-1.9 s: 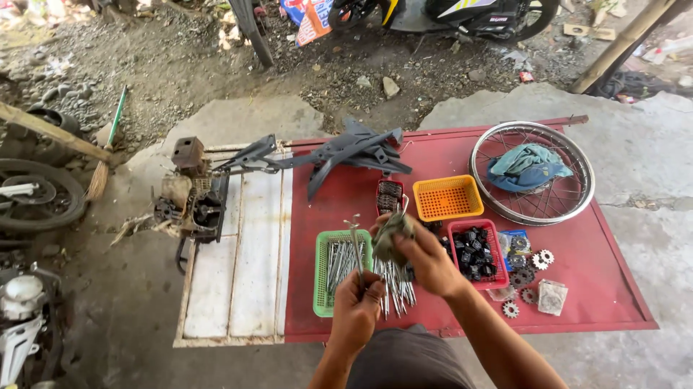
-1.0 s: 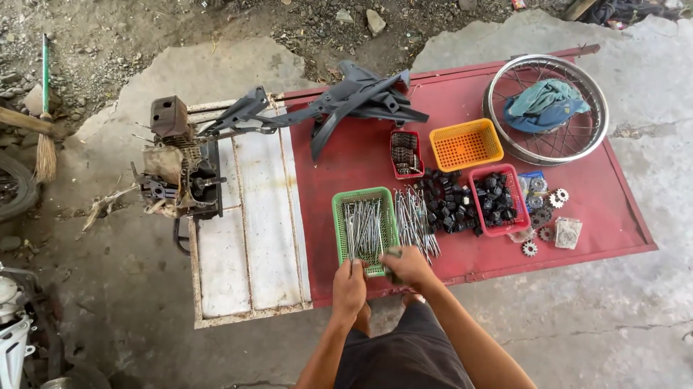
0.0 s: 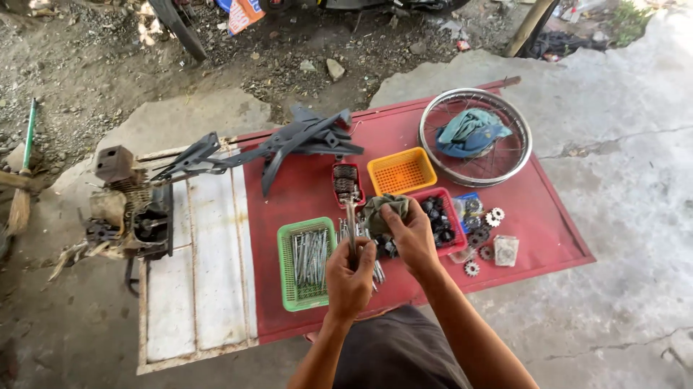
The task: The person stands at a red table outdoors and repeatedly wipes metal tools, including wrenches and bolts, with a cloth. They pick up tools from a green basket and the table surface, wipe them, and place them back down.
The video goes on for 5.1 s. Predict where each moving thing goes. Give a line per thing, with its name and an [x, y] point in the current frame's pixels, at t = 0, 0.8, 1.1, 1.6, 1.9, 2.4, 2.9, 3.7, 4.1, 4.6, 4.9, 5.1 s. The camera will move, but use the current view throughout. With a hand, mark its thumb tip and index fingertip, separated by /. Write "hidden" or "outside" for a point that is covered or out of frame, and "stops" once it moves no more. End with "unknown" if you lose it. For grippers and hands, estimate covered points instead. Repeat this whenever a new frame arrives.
olive green rag: [383, 212] [356, 222] [332, 239] [357, 240] [365, 223] [410, 225] [335, 251] [374, 249] [390, 233] [413, 218] [373, 226] [362, 212]
small bunch of metal spokes: [351, 227] [331, 218] [304, 236] [324, 241] [340, 230] [379, 215] [307, 245] [329, 295] [360, 240] [373, 251] [347, 251] [333, 264]
single metal spoke: hidden [341, 219] [316, 225] [338, 224] [368, 207] [410, 196] [339, 219] [354, 280] [389, 212] [403, 214] [367, 224] [353, 244]
left hand: [370, 246]/[376, 248] [338, 244]/[344, 239] [300, 251]/[316, 256] [323, 265]/[334, 280] [349, 246]/[359, 260] [394, 242]/[403, 254] [333, 273]/[333, 269] [335, 330]/[344, 333] [386, 274]/[388, 266] [408, 279]/[405, 279] [370, 285]/[370, 280] [351, 296]/[357, 293]
right hand: [384, 207]/[384, 200] [337, 226]/[334, 223] [312, 236]/[314, 241] [333, 230]/[334, 234] [385, 204]/[354, 192] [403, 242]/[391, 217] [325, 268]/[314, 247] [369, 244]/[355, 255] [379, 236]/[372, 248] [404, 221]/[403, 236] [365, 233]/[364, 244] [355, 210]/[348, 226]

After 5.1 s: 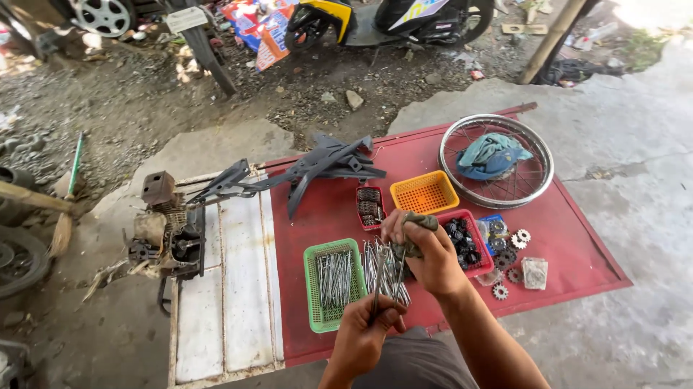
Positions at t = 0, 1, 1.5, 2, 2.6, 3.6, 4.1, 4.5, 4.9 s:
olive green rag: [415, 230] [410, 237] [420, 266] [407, 250] [360, 235] [375, 257] [370, 251] [369, 222] [366, 285]
small bunch of metal spokes: [378, 283] [374, 276] [388, 258] [358, 254] [323, 264] [344, 247] [337, 252] [338, 267] [315, 262]
single metal spoke: [402, 263] [396, 262] [419, 235] [404, 224] [342, 255] [373, 222] [364, 226] [355, 249] [342, 240]
left hand: [396, 315]/[403, 313] [381, 317]/[386, 314] [414, 286]/[408, 289] [396, 286]/[385, 285] [347, 299]/[343, 299] [385, 279]/[374, 279] [380, 280]/[367, 285] [354, 299]/[354, 297] [340, 290]/[339, 292]
right hand: [408, 228]/[402, 244] [412, 232]/[396, 233] [413, 272]/[404, 275] [399, 253]/[391, 265] [360, 234]/[346, 241] [369, 260]/[365, 268] [363, 254]/[357, 266] [363, 221]/[351, 222] [348, 285]/[343, 277]

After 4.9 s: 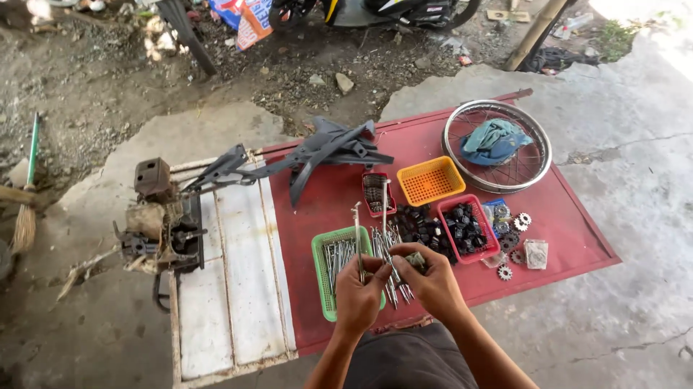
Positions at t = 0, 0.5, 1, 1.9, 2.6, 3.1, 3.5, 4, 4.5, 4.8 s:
olive green rag: [414, 261] [424, 257] [391, 306] [419, 256] [421, 229] [400, 225] [434, 216] [436, 202] [382, 235] [378, 262]
small bunch of metal spokes: [358, 242] [378, 258] [350, 300] [383, 264] [404, 227] [376, 231] [403, 232] [400, 206] [372, 261] [351, 274]
single metal spoke: [384, 218] [408, 222] [370, 290] [408, 243] [420, 202] [399, 190] [443, 191] [444, 160] [369, 202] [346, 220]
left hand: [388, 269]/[386, 271] [412, 277]/[405, 271] [358, 316]/[373, 314] [384, 278]/[390, 290] [416, 245]/[431, 254] [400, 247]/[403, 247] [418, 258]/[419, 264] [436, 235]/[432, 234] [401, 270]/[404, 267] [393, 277]/[389, 273]
right hand: [395, 262]/[388, 255] [410, 262]/[406, 262] [386, 311]/[386, 312] [405, 254]/[398, 255] [424, 222]/[415, 234] [400, 223]/[384, 221] [436, 211]/[424, 217] [440, 193]/[428, 200] [383, 225]/[379, 243] [373, 262]/[378, 272]

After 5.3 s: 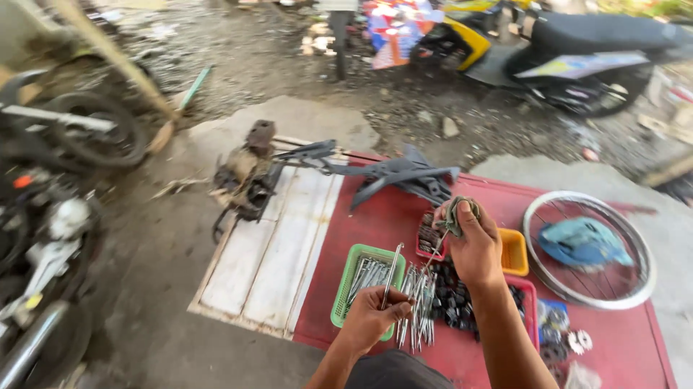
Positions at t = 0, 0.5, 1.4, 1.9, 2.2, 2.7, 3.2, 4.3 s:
olive green rag: [457, 214] [496, 304] [531, 271] [457, 287] [525, 290] [479, 304] [532, 302] [453, 323]
small bunch of metal spokes: [391, 276] [454, 286] [452, 320] [426, 268] [450, 320] [457, 279] [455, 321] [438, 292]
single metal spoke: [440, 242] [523, 290] [500, 311] [473, 244] [497, 312] [513, 281] [517, 305] [498, 292]
left hand: [407, 308]/[409, 304] [462, 336]/[453, 327] [473, 352]/[473, 351] [446, 309]/[440, 305] [436, 354]/[445, 354] [460, 322]/[455, 319] [477, 357]/[474, 356] [440, 337]/[437, 330]
right hand: [466, 207]/[450, 209] [492, 299]/[479, 301] [539, 263]/[525, 272] [453, 281]/[445, 289] [536, 282]/[518, 285] [480, 298]/[470, 300] [538, 290]/[518, 300] [445, 316]/[443, 316]

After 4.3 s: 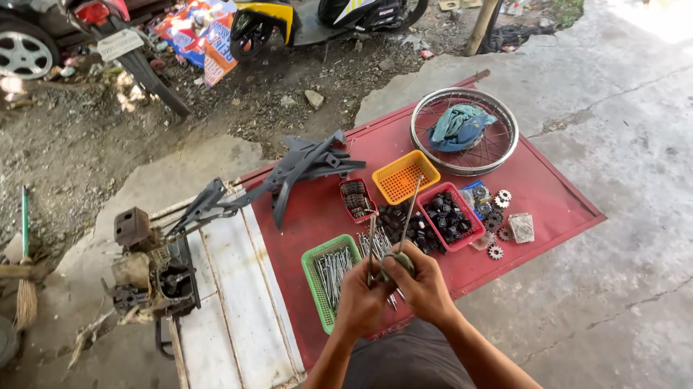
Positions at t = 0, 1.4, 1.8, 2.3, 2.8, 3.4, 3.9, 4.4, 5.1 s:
olive green rag: [395, 265] [369, 286] [361, 309] [358, 284] [395, 227] [399, 215] [360, 237] [405, 245] [424, 204]
small bunch of metal spokes: [370, 249] [330, 291] [325, 305] [339, 284] [366, 250] [373, 226] [341, 239] [382, 241] [389, 214]
single metal spoke: [409, 214] [336, 243] [341, 282] [343, 269] [381, 219] [390, 197] [367, 216] [419, 226] [425, 183]
left hand: [397, 282]/[390, 279] [354, 295]/[362, 297] [335, 315]/[349, 316] [339, 297]/[359, 304] [375, 263]/[392, 264] [397, 235]/[408, 240] [360, 259]/[363, 258] [390, 270]/[382, 275] [424, 242]/[418, 250]
right hand: [386, 265]/[385, 266] [358, 290]/[355, 291] [352, 309]/[356, 314] [343, 282]/[343, 280] [378, 225]/[377, 228] [413, 219]/[387, 195] [360, 243]/[349, 240] [402, 252]/[394, 248] [426, 199]/[412, 202]

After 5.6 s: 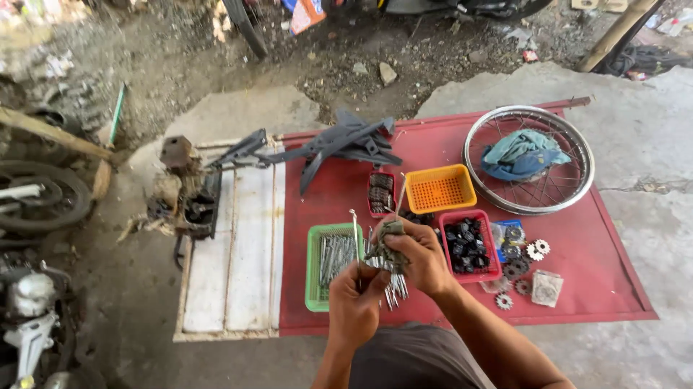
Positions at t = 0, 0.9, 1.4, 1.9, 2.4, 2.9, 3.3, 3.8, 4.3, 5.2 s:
olive green rag: [388, 241] [383, 237] [381, 240] [381, 203] [379, 206] [383, 254] [418, 205] [392, 245] [368, 244] [386, 278]
small bunch of metal spokes: [356, 246] [341, 259] [368, 236] [350, 228] [342, 229] [362, 234] [387, 228] [366, 224] [321, 285] [333, 256]
single metal spoke: [397, 207] [363, 260] [390, 208] [383, 204] [364, 221] [401, 234] [414, 215] [403, 207] [351, 275] [363, 235]
left hand: [387, 277]/[381, 286] [355, 283]/[341, 287] [370, 269]/[378, 263] [383, 262]/[369, 268] [363, 265]/[355, 265] [371, 286]/[370, 275] [394, 267]/[390, 264] [395, 268]/[386, 264] [339, 318]/[344, 318] [351, 284]/[354, 292]
right hand: [392, 241]/[376, 242] [391, 232]/[372, 230] [382, 242]/[367, 246] [385, 196]/[368, 208] [384, 201]/[364, 201] [382, 258]/[369, 254] [401, 213]/[405, 198] [392, 245]/[373, 245] [376, 241]/[363, 238] [381, 279]/[372, 256]

